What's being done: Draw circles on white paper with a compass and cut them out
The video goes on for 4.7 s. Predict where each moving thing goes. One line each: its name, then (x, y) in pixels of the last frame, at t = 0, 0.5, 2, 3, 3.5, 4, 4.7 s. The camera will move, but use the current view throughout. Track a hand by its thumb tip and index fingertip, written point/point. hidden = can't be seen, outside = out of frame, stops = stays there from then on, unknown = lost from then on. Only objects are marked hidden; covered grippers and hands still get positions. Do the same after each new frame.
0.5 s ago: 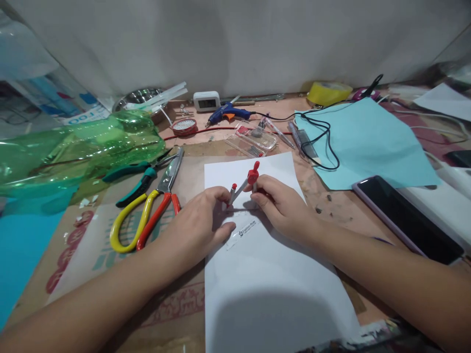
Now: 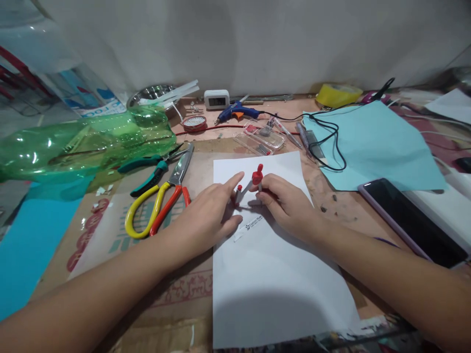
red and silver drawing compass: (252, 185) (252, 184) (252, 181) (248, 189) (245, 194) stops
left hand: (237, 215)/(242, 174) (238, 199)/(240, 197) (239, 216)/(238, 192) (249, 207)/(242, 185) (257, 209)/(234, 190) stops
right hand: (257, 192)/(254, 197) (258, 192)/(252, 194) (259, 191)/(255, 197) (263, 206)/(259, 169) (243, 246)/(242, 209) stops

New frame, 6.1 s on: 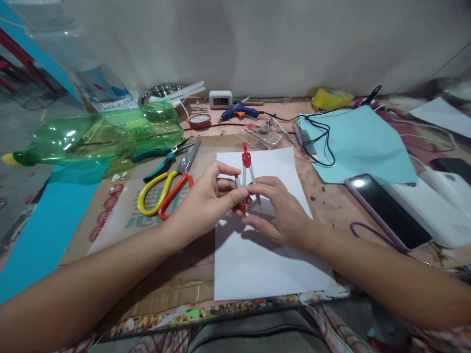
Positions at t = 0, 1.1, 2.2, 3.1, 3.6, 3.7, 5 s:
red and silver drawing compass: (247, 177) (245, 172) (257, 175) (253, 171) stops
left hand: (255, 188)/(236, 177) (247, 188)/(236, 170) (242, 188)/(246, 185) (237, 183)/(237, 182) stops
right hand: (243, 222)/(243, 192) (250, 221)/(249, 186) (258, 183)/(252, 186) stops

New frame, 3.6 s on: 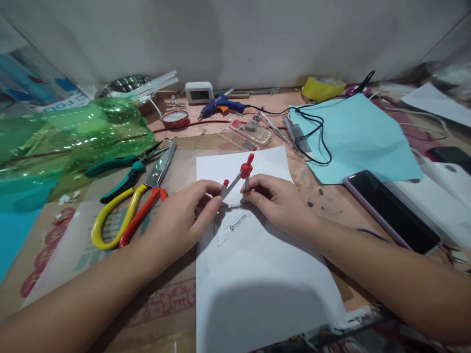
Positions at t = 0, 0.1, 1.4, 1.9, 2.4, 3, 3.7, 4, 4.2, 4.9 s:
left hand: (221, 198)/(222, 195) (221, 198)/(222, 196) (222, 198)/(222, 195) (223, 202)/(222, 198) (221, 199)/(222, 195) (218, 200)/(217, 197) (220, 212)/(220, 189) (219, 213)/(216, 190) (218, 213)/(216, 187) (216, 214)/(224, 182)

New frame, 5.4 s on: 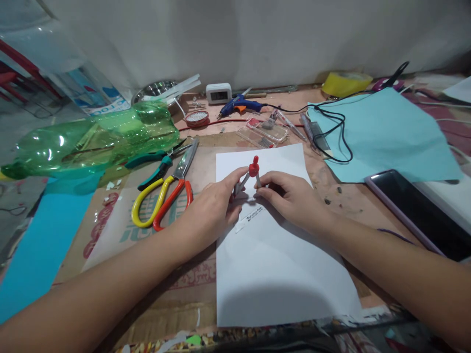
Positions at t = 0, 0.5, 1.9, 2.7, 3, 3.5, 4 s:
left hand: (235, 205)/(248, 172) (237, 204)/(252, 168) (236, 205)/(240, 162) (235, 190)/(238, 188) (239, 205)/(241, 187) (238, 207)/(240, 189) (238, 207)/(240, 194)

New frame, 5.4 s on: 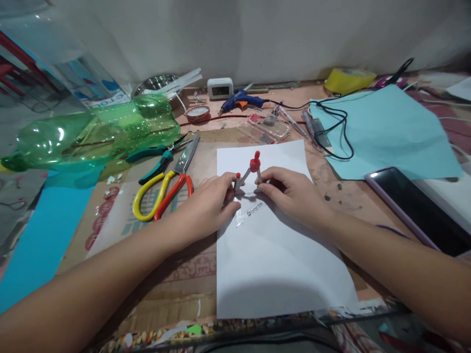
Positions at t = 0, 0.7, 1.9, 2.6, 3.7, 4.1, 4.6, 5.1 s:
red and silver drawing compass: (250, 174) (250, 174) (259, 161) (250, 175) (250, 177) (251, 178) (249, 172) (275, 163)
left hand: (237, 202)/(233, 198) (237, 202)/(236, 194) (240, 183)/(246, 159) (253, 188)/(236, 172) (254, 190)/(235, 175) (252, 192)/(235, 178) (245, 187)/(235, 164) (246, 200)/(241, 164)
right hand: (259, 185)/(255, 186) (259, 185)/(255, 186) (263, 182)/(258, 180) (244, 227)/(242, 190) (247, 230)/(242, 195) (247, 231)/(242, 195) (262, 228)/(255, 181) (274, 175)/(270, 178)

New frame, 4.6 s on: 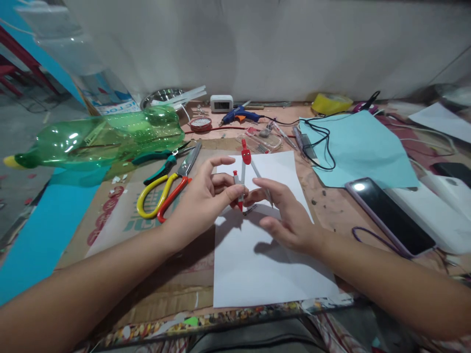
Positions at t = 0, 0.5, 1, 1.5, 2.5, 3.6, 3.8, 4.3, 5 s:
red and silver drawing compass: (247, 175) (269, 168) (265, 168) (263, 173) (262, 174) (250, 183) (250, 182) stops
left hand: (243, 187)/(235, 168) (243, 200)/(240, 168) (239, 208)/(238, 177) (240, 209)/(240, 173) (240, 202)/(235, 206) (236, 199)/(237, 200) (237, 196)/(238, 203) (236, 193)/(237, 194) (236, 196)/(235, 196)
right hand: (257, 221)/(251, 182) (267, 179)/(264, 182) (263, 179)/(263, 183) (264, 183)/(263, 186) (264, 184)/(263, 187) (257, 187)/(256, 193) (257, 186)/(255, 193) (256, 187)/(253, 192) (255, 189)/(251, 190)

